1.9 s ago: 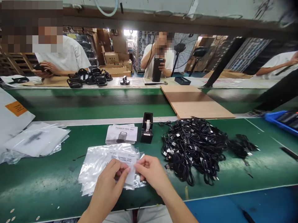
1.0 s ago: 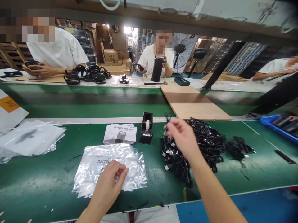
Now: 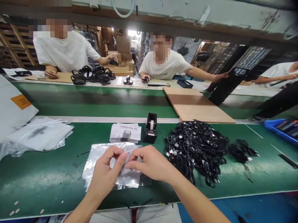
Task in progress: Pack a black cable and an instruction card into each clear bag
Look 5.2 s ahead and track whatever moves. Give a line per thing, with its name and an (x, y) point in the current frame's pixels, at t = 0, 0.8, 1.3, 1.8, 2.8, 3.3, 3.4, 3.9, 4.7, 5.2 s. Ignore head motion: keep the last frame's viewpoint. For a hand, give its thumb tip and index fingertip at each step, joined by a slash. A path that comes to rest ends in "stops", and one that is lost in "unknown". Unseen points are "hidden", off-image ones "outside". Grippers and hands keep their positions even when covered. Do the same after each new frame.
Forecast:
instruction card: (119, 167) (132, 161) (130, 159) (129, 161) (130, 157) hidden hidden hidden hidden hidden
clear plastic bag: (120, 168) (135, 159) (130, 160) (129, 162) (130, 159) hidden hidden hidden hidden hidden
coiled black cable: (121, 162) (125, 168) (131, 165) (128, 169) (126, 169) hidden hidden hidden hidden hidden
instruction card: (126, 132) (126, 132) (126, 132) (126, 132) (126, 132) (126, 132) (125, 131) (112, 176) (158, 167) (153, 168)
clear plastic bag: hidden (108, 166) (108, 166) (108, 166) (108, 166) (108, 166) (108, 166) (108, 166) (121, 159) (119, 160)
left hand: (124, 152)/(123, 158) (127, 154)/(131, 155) (114, 143)/(123, 138) (124, 151)/(123, 151) (127, 156)/(126, 155) unknown
right hand: (127, 166)/(129, 169) (148, 166)/(148, 135) (150, 153)/(138, 152) (152, 128)/(152, 135) (129, 154)/(132, 167) (132, 141)/(129, 135) (135, 136)/(132, 136) (122, 190)/(119, 175) (167, 169)/(163, 163) (160, 171)/(158, 166)

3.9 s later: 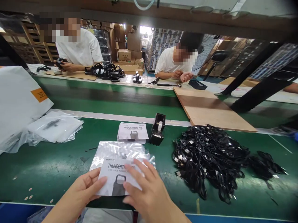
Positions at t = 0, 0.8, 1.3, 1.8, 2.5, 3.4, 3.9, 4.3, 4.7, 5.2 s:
instruction card: (119, 176) (177, 173) (169, 173) (165, 183) (163, 183) (157, 175) (153, 171) (127, 161) (131, 157) (131, 158)
clear plastic bag: (121, 158) (121, 160) (120, 161) (119, 161) (119, 162) (120, 162) (120, 162) (115, 160) (120, 159) (121, 160)
coiled black cable: hidden hidden hidden hidden hidden hidden hidden hidden (183, 169) (175, 161)
left hand: (108, 176)/(115, 168) (139, 165)/(138, 172) (138, 167)/(137, 173) (137, 168)/(137, 169) (138, 172)/(138, 171) (138, 170)/(137, 172) (138, 169)/(137, 171) (138, 167)/(136, 167) (138, 166)/(136, 168) (138, 167)/(137, 171)
right hand: (129, 193)/(127, 177) (177, 176)/(172, 168) (169, 178)/(165, 171) (167, 184)/(162, 180) (161, 188)/(158, 188) (163, 184)/(162, 190) (159, 178)/(159, 182) (136, 165)/(133, 164) (183, 171)/(189, 178) (174, 161)/(177, 158)

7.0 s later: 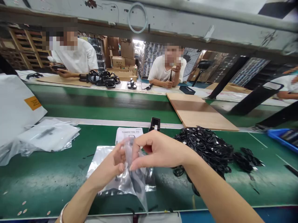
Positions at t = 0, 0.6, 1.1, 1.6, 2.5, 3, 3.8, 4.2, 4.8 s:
instruction card: (136, 177) (141, 170) (142, 168) (139, 169) (130, 168) (125, 167) hidden hidden hidden
clear plastic bag: (136, 175) (141, 171) (142, 169) (139, 170) (130, 169) (125, 168) hidden hidden hidden
coiled black cable: (136, 180) (136, 178) (141, 174) (139, 177) (131, 174) (127, 173) hidden hidden hidden
instruction card: (129, 134) (129, 134) (129, 134) (129, 134) (129, 134) (129, 134) (129, 134) (127, 136) (146, 162)
left hand: (125, 166)/(131, 142) (132, 160)/(138, 161) (136, 158)/(133, 151) (130, 155)/(133, 155) (127, 156)/(126, 162) (123, 162)/(122, 168) unknown
right hand: (132, 172)/(138, 167) (150, 174)/(147, 154) (153, 152)/(147, 156) (156, 160)/(146, 162) (152, 149)/(152, 154) (136, 172)/(144, 180) (157, 160)/(155, 152) (134, 140)/(133, 143) (156, 160)/(154, 150)

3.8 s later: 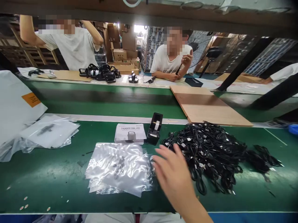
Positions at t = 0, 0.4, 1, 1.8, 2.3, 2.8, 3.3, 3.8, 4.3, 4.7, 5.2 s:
instruction card: (130, 132) (127, 133) (145, 161) (166, 175) (164, 174) (160, 181) (154, 187) (123, 160) (119, 159) (120, 158) (121, 161)
clear plastic bag: (119, 166) (119, 166) (119, 166) (122, 165) (122, 166) (121, 166) (120, 166) (127, 163) (124, 162) (126, 162) (127, 165)
coiled black cable: hidden hidden hidden hidden hidden hidden hidden hidden (178, 135) (148, 169) (142, 163)
right hand: (157, 160)/(155, 151) (133, 137)/(132, 140) (156, 160)/(155, 148) (174, 177)/(170, 172) (170, 174)/(167, 171) (167, 179)/(163, 179) (163, 190)/(156, 189) (139, 174)/(138, 177) (179, 136)/(176, 136) (152, 171)/(149, 171) (143, 164)/(143, 164)

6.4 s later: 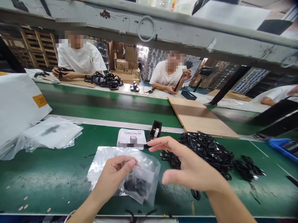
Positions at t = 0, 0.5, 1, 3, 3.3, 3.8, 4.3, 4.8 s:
instruction card: (141, 180) (136, 168) (136, 165) hidden hidden hidden hidden hidden
clear plastic bag: (141, 178) (136, 170) (137, 168) hidden hidden hidden hidden hidden
coiled black cable: (134, 186) (137, 175) (139, 175) hidden hidden hidden hidden hidden
instruction card: (132, 138) (132, 138) (132, 138) (132, 138) (130, 137) (131, 169) (158, 174) (149, 176)
clear plastic bag: (111, 164) (111, 164) (111, 164) (111, 164) (111, 164) (111, 164) (121, 163) (121, 163)
left hand: (135, 161)/(138, 166) (125, 155)/(130, 150) (135, 158)/(133, 165) (114, 214)/(124, 192) (126, 197)/(133, 172) (123, 163)/(128, 162) (132, 170)/(129, 175) (130, 171)/(130, 175)
right hand: (156, 180)/(147, 151) (153, 157)/(143, 156) (158, 135)/(157, 141) (135, 151)/(133, 140) (133, 145)/(132, 143) (142, 170)/(144, 153) (169, 175)/(165, 171) (158, 178)/(155, 178)

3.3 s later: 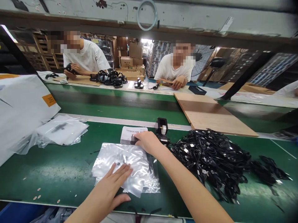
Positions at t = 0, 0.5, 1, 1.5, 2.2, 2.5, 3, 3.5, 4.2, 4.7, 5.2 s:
instruction card: (133, 135) (135, 167) (164, 172) (155, 173) (150, 179) (145, 174) (127, 161) (127, 161) (127, 163) (125, 164) (129, 167)
coiled black cable: hidden hidden hidden hidden hidden hidden (177, 156) (169, 160) (148, 170) (149, 180) (129, 169)
left hand: (129, 195)/(136, 170) (126, 161)/(131, 160) (135, 168)/(133, 173) (134, 169)/(133, 173) (136, 174)/(135, 175) (137, 174)/(136, 175) (141, 171)/(140, 175) (142, 171)/(141, 176) (141, 173)/(141, 177) (141, 174)/(141, 178) (137, 164)/(137, 168)
right hand: (137, 143)/(135, 140) (145, 169)/(147, 151) (174, 175)/(170, 171) (162, 178)/(159, 177) (161, 183)/(163, 191) (155, 177)/(156, 181) (172, 157)/(175, 161) (172, 165)/(169, 168) (155, 174)/(152, 176) (154, 181)/(151, 184) (136, 172)/(137, 185)

